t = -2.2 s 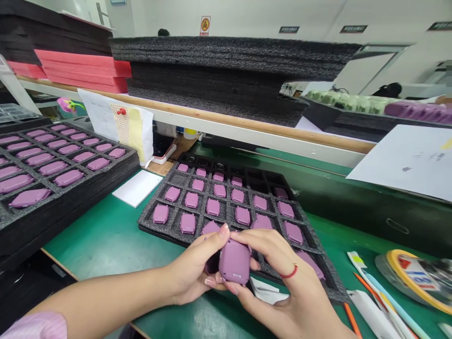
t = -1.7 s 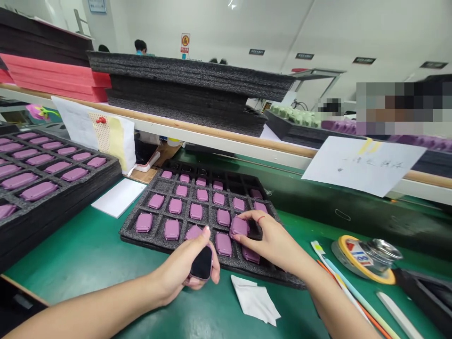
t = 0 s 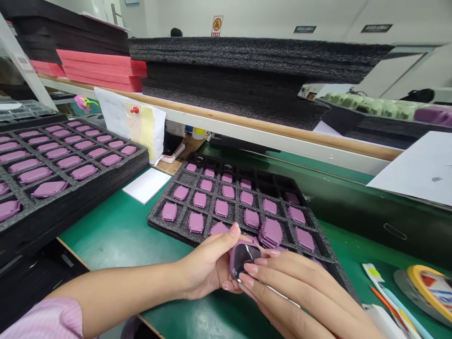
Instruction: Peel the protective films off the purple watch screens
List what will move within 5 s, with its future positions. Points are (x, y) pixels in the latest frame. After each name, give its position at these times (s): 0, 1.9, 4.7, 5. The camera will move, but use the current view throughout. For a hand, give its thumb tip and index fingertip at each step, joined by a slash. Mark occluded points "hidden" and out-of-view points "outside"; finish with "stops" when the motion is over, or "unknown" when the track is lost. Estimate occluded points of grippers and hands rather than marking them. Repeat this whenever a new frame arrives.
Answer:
purple watch: (244, 259) (252, 163) hidden hidden
stack of three purple watches: hidden hidden (199, 151) (230, 191)

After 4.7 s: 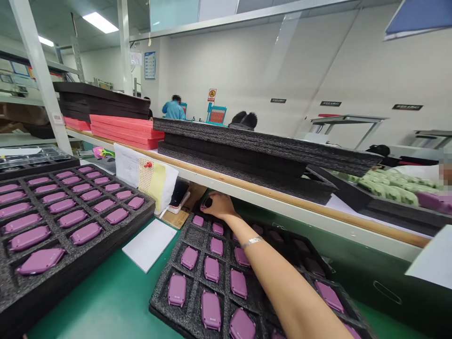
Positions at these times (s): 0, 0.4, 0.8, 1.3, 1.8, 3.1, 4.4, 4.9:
stack of three purple watches: (208, 202) (259, 277) outside outside outside outside outside outside
right hand: (202, 201)/(204, 196) (241, 283)/(242, 253) outside/(289, 325) outside outside outside/(311, 316) outside/(319, 333) outside/(333, 338)

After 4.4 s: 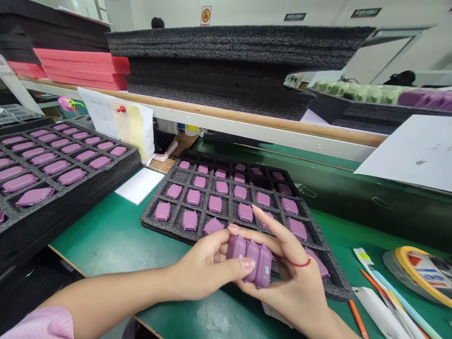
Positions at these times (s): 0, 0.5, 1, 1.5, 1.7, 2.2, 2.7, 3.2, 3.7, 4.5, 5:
stack of three purple watches: (249, 260) (251, 263) (245, 262) (239, 258) (240, 261) (240, 261) (235, 253) stops
orange stick tool: (358, 318) (358, 318) (358, 318) (358, 318) (358, 318) (356, 296) outside outside (293, 289) (284, 295) (276, 297)
left hand: (261, 258)/(259, 252) (262, 264)/(253, 256) (255, 269)/(253, 251) (263, 276)/(253, 248) (273, 305)/(253, 246) (269, 299)/(257, 251) (257, 281)/(247, 243) (262, 290)/(250, 246) (260, 284)/(252, 246) (259, 286)/(252, 248) (256, 285)/(252, 248)
right hand: (232, 264)/(253, 210) (230, 269)/(261, 209) (228, 262)/(257, 213) (223, 264)/(248, 211) (224, 265)/(244, 213) (343, 281)/(361, 302) outside (424, 223)/outside (246, 267)/(242, 274) (245, 272)/(241, 279) (245, 276)/(240, 280)

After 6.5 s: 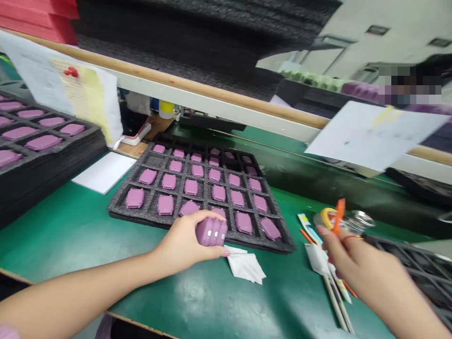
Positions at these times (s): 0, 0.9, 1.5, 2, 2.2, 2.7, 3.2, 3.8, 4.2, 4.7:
orange stick tool: (339, 218) (294, 272) stops
small folded white wipe: (318, 259) (232, 259) (225, 246) (225, 248) (222, 257) (254, 234) (311, 254) (320, 267) stops
white cleaning cloth: (246, 266) (246, 266) (246, 266) (246, 266) (246, 266) (246, 266) (246, 266) (202, 249) (200, 249) (257, 252)
left hand: (232, 256)/(223, 223) (230, 259)/(226, 228) (227, 255)/(226, 226) (228, 252)/(227, 223) (225, 250)/(228, 224) (234, 262)/(224, 225) (240, 267)/(229, 226) (230, 259)/(227, 221) (229, 258)/(227, 221) (242, 268)/(230, 221)
right hand: (311, 231)/(327, 257) (221, 250)/(214, 246) (215, 241)/(210, 236) (215, 237)/(212, 235) (214, 241)/(209, 238) (244, 224)/(242, 223) (300, 243)/(304, 246) (220, 245)/(212, 251) (212, 234)/(206, 241) (246, 241)/(244, 211)

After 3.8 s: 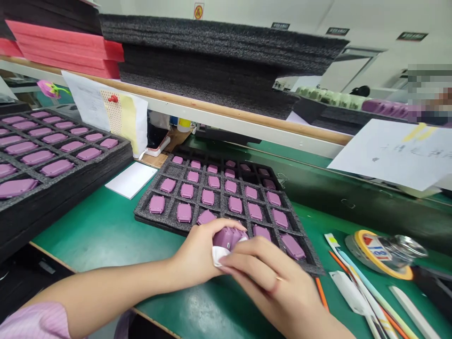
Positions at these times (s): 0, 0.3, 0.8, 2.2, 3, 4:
stack of three purple watches: (230, 240) (229, 238) (235, 246) (258, 253) stops
white cleaning cloth: (222, 255) (220, 254) (278, 263) (282, 303) stops
left hand: (249, 269)/(246, 231) (248, 268)/(246, 231) (263, 277)/(250, 231) (250, 283)/(256, 250) (266, 259)/(261, 247) (252, 274)/(254, 247)
right hand: (241, 252)/(233, 256) (232, 241)/(227, 246) (266, 251)/(264, 222) (237, 260)/(236, 225) (237, 259)/(235, 226) (237, 258)/(235, 229)

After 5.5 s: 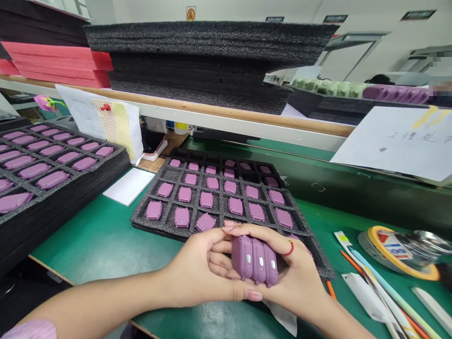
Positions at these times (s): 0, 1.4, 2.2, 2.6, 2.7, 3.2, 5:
stack of three purple watches: (255, 261) (238, 270) (237, 266) (238, 271) (239, 277) (234, 259) (238, 294)
left hand: (264, 315)/(255, 253) (265, 307)/(262, 258) (256, 302)/(246, 231) (255, 296)/(243, 225) (253, 292)/(247, 223) (255, 293)/(250, 223) (258, 325)/(253, 293)
right hand: (229, 273)/(231, 233) (299, 239)/(263, 200) (227, 283)/(239, 233) (221, 281)/(223, 248) (227, 286)/(230, 250) (245, 270)/(237, 243) unknown

